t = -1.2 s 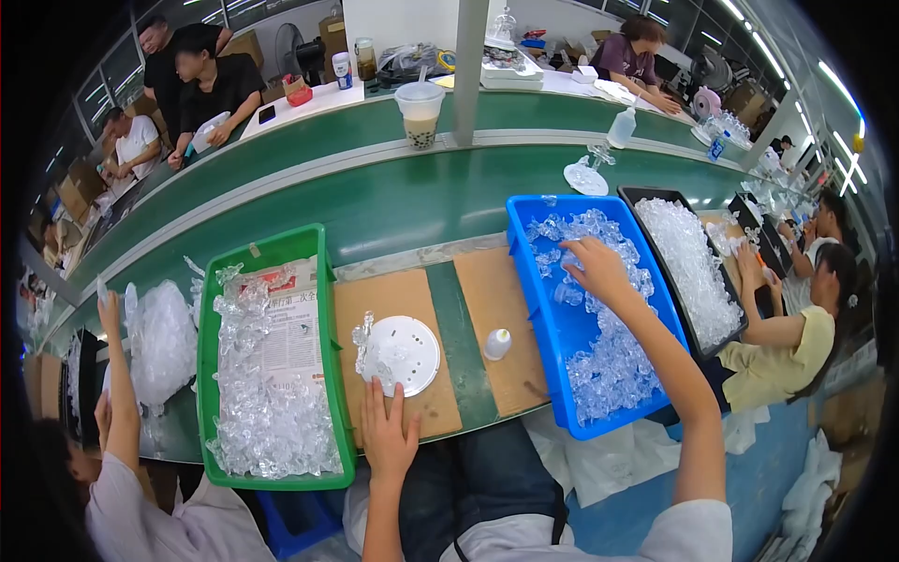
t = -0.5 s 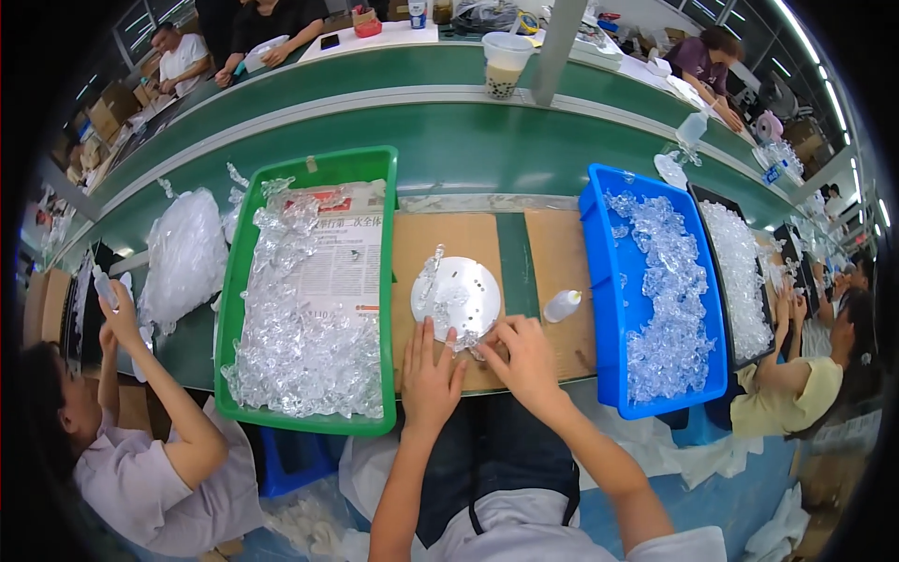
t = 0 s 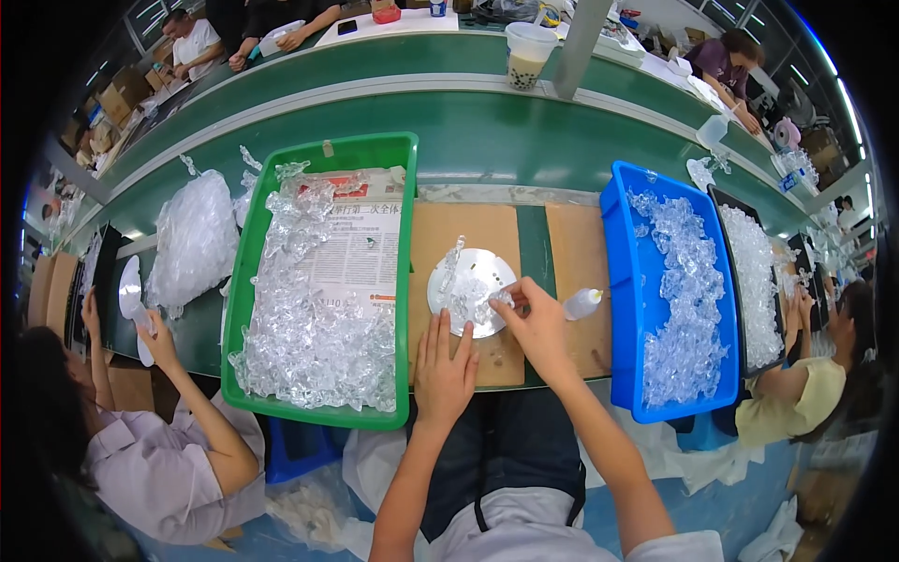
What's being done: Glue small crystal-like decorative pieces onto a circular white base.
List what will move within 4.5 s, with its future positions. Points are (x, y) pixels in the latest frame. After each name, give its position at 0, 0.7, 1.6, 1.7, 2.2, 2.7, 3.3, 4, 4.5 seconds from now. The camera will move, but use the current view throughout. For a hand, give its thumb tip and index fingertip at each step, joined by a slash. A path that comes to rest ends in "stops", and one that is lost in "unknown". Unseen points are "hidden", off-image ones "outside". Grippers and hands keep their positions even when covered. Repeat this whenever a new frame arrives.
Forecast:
round white base with crystal figure: (472, 292) (480, 292) (489, 288) stops
small clear crystal piece: (499, 299) (499, 304) (482, 310) (482, 310) (482, 310) (482, 310) (482, 310) (490, 308) (495, 309)
small glue bottle with yellow nozzle: (582, 303) (582, 303) (530, 350) (527, 353) (518, 353) (517, 352) (524, 348) (543, 350) (512, 367)
left hand: (474, 353)/(469, 323) (475, 351)/(470, 321) (461, 335)/(463, 311) (461, 335)/(464, 311) (460, 336)/(463, 312) (460, 335)/(462, 312) (460, 335)/(463, 312) (463, 339)/(472, 311) (445, 328)/(437, 309)
right hand: (495, 304)/(511, 295) (489, 310)/(505, 295) (517, 364)/(533, 332) (517, 366)/(529, 336) (509, 366)/(518, 338) (508, 365)/(517, 337) (513, 357)/(524, 331) (527, 356)/(541, 331) (498, 376)/(517, 354)

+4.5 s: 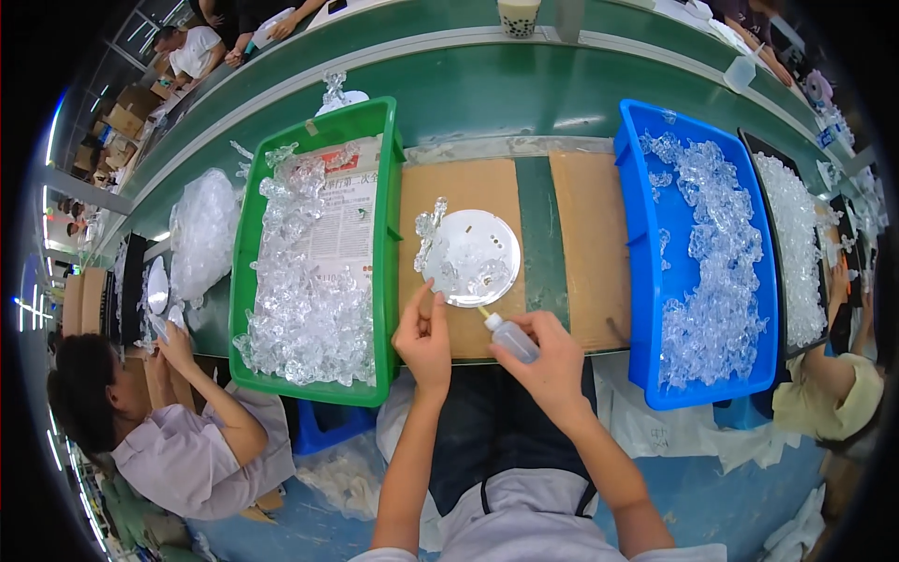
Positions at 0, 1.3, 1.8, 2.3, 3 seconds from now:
round white base with crystal figure: (471, 257) (473, 254) (462, 258) (446, 261) (459, 115)
small glue bottle with yellow nozzle: (513, 339) (505, 331) (588, 248) (590, 251) (594, 256)
left hand: (441, 297)/(432, 277) (449, 285)/(436, 263) (457, 297)/(442, 274) (481, 343)/(474, 327) (486, 348)/(480, 335)
right hand: (498, 347)/(520, 323) (493, 337)/(512, 310) (568, 260)/(610, 230) (513, 294)/(488, 256) (454, 75)/(439, 68)

